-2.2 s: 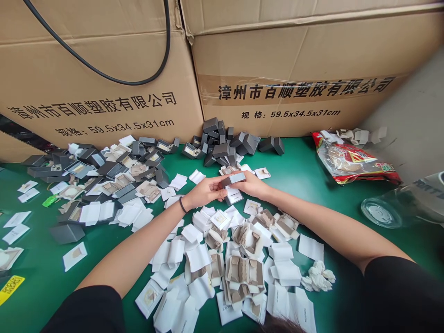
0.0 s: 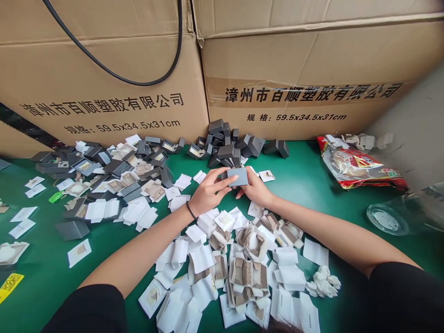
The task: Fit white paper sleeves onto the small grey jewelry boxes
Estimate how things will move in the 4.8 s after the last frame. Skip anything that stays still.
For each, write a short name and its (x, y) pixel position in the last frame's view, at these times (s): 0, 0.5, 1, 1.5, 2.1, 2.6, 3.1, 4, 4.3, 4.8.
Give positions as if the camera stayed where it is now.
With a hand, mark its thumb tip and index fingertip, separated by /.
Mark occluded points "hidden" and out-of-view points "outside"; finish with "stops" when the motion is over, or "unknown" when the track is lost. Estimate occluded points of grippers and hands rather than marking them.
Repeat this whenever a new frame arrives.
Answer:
small grey jewelry box: (237, 177) (236, 174) (244, 154) stops
small grey jewelry box: (166, 177) (166, 177) (166, 177) (171, 175) (175, 172) (191, 174) (185, 174) (221, 182) (227, 180) (226, 179)
white paper sleeve: hidden hidden hidden hidden hidden hidden (229, 216) (232, 187) (235, 181) (241, 170)
left hand: (227, 188)/(238, 178) (226, 187)/(238, 175) (239, 155)/(254, 144) (197, 163)/(195, 151) (182, 173)/(178, 158) (198, 178)/(192, 164) (190, 172)/(189, 161) (214, 172)/(222, 168) (224, 176)/(228, 173) (218, 171)/(229, 175)
right hand: (235, 185)/(235, 175) (235, 183)/(230, 173) (250, 166)/(247, 159) (245, 168)/(249, 179) (244, 172)/(251, 184) (240, 227)/(236, 213) (238, 223)/(221, 213) (236, 181)/(238, 184) (237, 177)/(239, 179) (240, 177)/(247, 182)

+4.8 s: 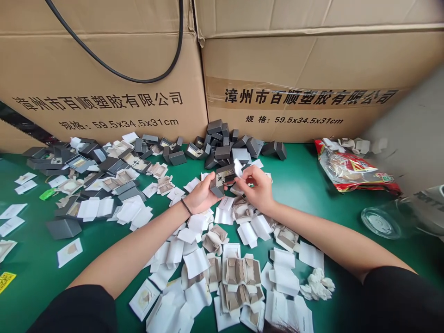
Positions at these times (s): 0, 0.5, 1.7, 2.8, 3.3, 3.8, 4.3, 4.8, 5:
small grey jewelry box: (223, 179) (229, 181) (227, 181) (226, 181) (226, 183) (212, 172) (219, 183) (223, 185) (223, 186)
white paper sleeve: (238, 170) (227, 180) (225, 184) (224, 182) (224, 183) (210, 172) (219, 178) (219, 192) (220, 193)
white paper sleeve: hidden hidden hidden hidden hidden (226, 203) (229, 188) stops
left hand: (215, 171)/(226, 175) (223, 178)/(223, 182) (221, 179)/(226, 175) (220, 177)/(225, 175) (220, 180)/(225, 171) (205, 169)/(215, 165) (218, 173)/(219, 174) (225, 178)/(225, 177) (227, 180)/(226, 179)
right hand: (238, 178)/(244, 183) (230, 186)/(227, 188) (237, 188)/(225, 188) (236, 186)/(225, 177) (237, 186)/(224, 177) (225, 202)/(220, 199) (232, 189)/(224, 183) (240, 186)/(228, 180) (238, 187)/(228, 182)

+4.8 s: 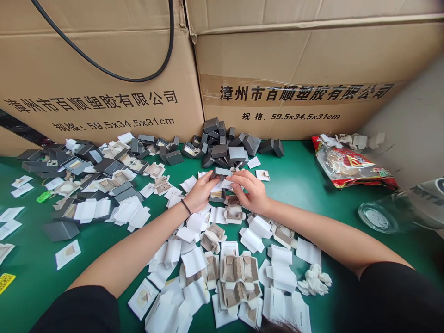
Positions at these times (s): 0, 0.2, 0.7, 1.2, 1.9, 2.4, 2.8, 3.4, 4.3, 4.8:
white paper sleeve: (216, 191) (217, 193) hidden hidden hidden hidden hidden hidden (221, 181) (213, 174)
white paper sleeve: (225, 183) (225, 185) (225, 184) (223, 184) (224, 183) (225, 183) (226, 181) (226, 183) (218, 192) (213, 184)
left hand: (222, 177)/(222, 176) (224, 179)/(223, 178) (220, 178)/(225, 174) (222, 178)/(227, 174) (223, 180)/(228, 175) (226, 184)/(231, 178) (227, 185)/(231, 177) (224, 181)/(230, 175) (223, 181)/(223, 178) (214, 175)/(217, 174)
right hand: (236, 185)/(225, 179) (235, 186)/(225, 181) (236, 181)/(227, 177) (234, 180)/(228, 179) (234, 179)/(230, 181) (234, 180)/(229, 180) (234, 179)/(232, 178) (233, 179)/(231, 182) (235, 177)/(234, 183) (239, 220)/(236, 208)

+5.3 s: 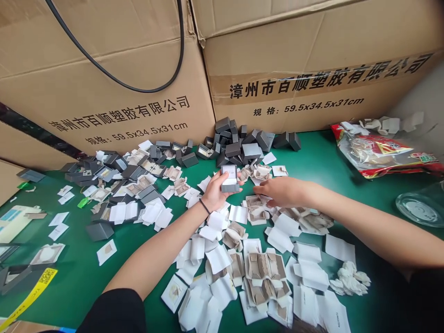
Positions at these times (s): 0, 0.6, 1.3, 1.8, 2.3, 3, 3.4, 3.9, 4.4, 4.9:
small grey jewelry box: (230, 179) (227, 177) (225, 176) (224, 177) (228, 183) (228, 182) (218, 178) (215, 178) (218, 179) (225, 181)
white paper sleeve: (229, 171) (226, 170) (226, 169) (226, 170) (233, 175) (231, 174) (218, 168) (214, 168) (217, 169) (226, 172)
white paper sleeve: (230, 181) (227, 180) (226, 179) (225, 179) (229, 185) (229, 185) (219, 181) (216, 180) (219, 182) (225, 185)
white paper sleeve: hidden hidden hidden (247, 172) (252, 177) (250, 178) (243, 175) (237, 177) (237, 179) (241, 180)
left hand: (229, 173)/(234, 171) (226, 172)/(232, 171) (226, 171)/(233, 170) (223, 170)/(236, 170) (231, 175)/(244, 176) (229, 174)/(237, 172) (217, 170)/(224, 165) (212, 170)/(220, 165) (215, 171)/(224, 167) (223, 172)/(228, 169)
right hand: (272, 204)/(260, 196) (265, 241)/(238, 217) (252, 196)/(247, 197) (252, 168)/(247, 176) (248, 180)/(252, 173) (245, 187)/(243, 166) (248, 176)/(244, 172) (247, 179)/(239, 180) (243, 189)/(237, 174) (242, 188)/(236, 172)

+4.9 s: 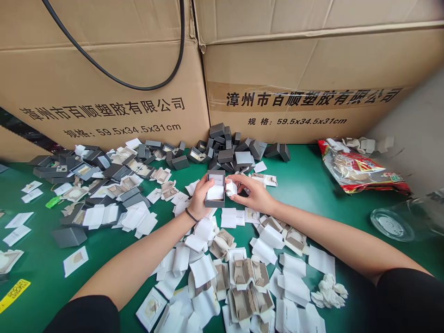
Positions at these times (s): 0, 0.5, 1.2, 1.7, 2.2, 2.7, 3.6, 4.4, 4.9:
small grey jewelry box: (215, 189) (215, 190) (214, 191) (218, 195) (219, 196) (219, 195) (216, 200) (215, 201) (215, 195)
white paper sleeve: (215, 192) (216, 194) (214, 194) (218, 198) (219, 198) (219, 198) (217, 202) (216, 203) (216, 196)
left hand: (214, 179)/(219, 176) (214, 180)/(219, 176) (216, 179)/(223, 179) (218, 183)/(223, 180) (222, 184)/(226, 180) (221, 184)/(226, 180) (223, 187)/(227, 187) (223, 188)/(228, 187) (220, 182)/(227, 183)
right hand: (232, 196)/(227, 179) (232, 196)/(228, 179) (235, 189)/(233, 174) (234, 189)/(232, 172) (235, 189)/(234, 173) (234, 189)/(233, 172) (239, 182)/(236, 180) (239, 184)/(238, 181) (235, 190)/(233, 177)

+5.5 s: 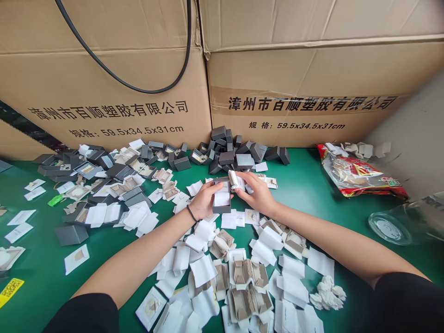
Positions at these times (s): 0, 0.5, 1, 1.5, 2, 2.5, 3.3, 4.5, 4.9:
white paper sleeve: (223, 187) (214, 182) (220, 187) hidden hidden hidden hidden hidden hidden
white paper sleeve: (237, 181) (236, 177) (236, 181) (236, 183) (237, 181) (232, 187) stops
left hand: (224, 183)/(229, 181) (216, 178)/(221, 172) (222, 182)/(228, 179) (223, 183)/(227, 178) (224, 184)/(217, 181) (222, 182)/(223, 171) (231, 196)/(227, 178) (232, 196)/(227, 176) (232, 198)/(225, 174)
right hand: (237, 188)/(234, 175) (241, 184)/(237, 175) (237, 188)/(234, 173) (236, 190)/(233, 176) (237, 187)/(236, 174) (234, 197)/(230, 181) (230, 199)/(226, 185) (230, 202)/(225, 186) (229, 199)/(226, 185)

